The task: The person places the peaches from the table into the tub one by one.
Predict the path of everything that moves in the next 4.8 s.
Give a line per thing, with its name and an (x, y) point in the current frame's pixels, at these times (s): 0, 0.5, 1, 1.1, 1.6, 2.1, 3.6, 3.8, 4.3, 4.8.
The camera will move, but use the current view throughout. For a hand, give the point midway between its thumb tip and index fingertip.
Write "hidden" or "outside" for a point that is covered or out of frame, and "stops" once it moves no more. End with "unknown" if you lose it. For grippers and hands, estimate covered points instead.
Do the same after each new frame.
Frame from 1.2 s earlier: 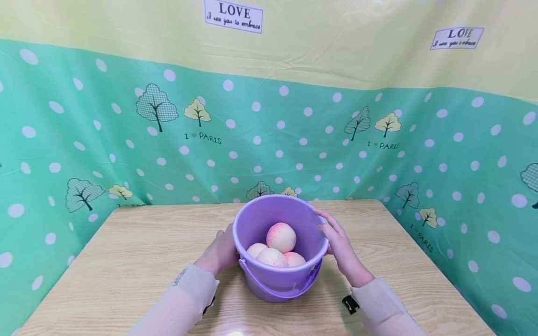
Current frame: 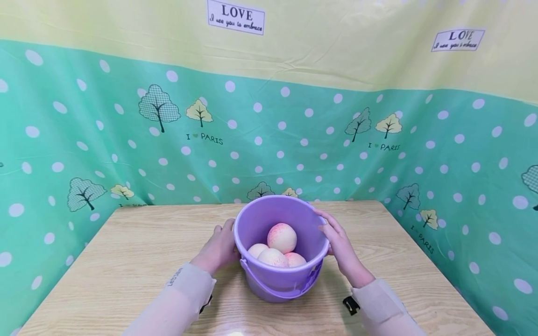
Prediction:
left hand: (238, 239) (239, 237) (240, 235) (240, 234) (240, 233) (241, 230) (240, 229) (240, 226) (237, 223) (232, 219)

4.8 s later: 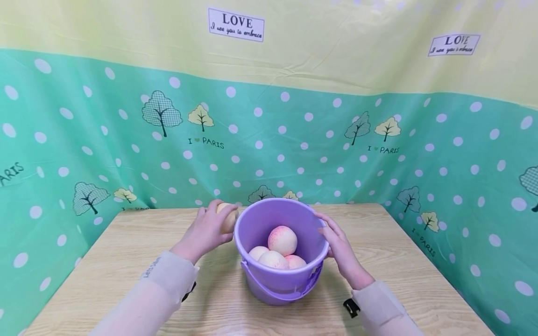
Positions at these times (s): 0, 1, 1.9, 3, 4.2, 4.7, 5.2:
pale yellow peach: (225, 217) (219, 211) (222, 207) (237, 201) (260, 210) (268, 213) (276, 216)
left hand: (233, 222) (223, 213) (225, 205) (241, 202) (266, 214) (275, 217) (283, 220)

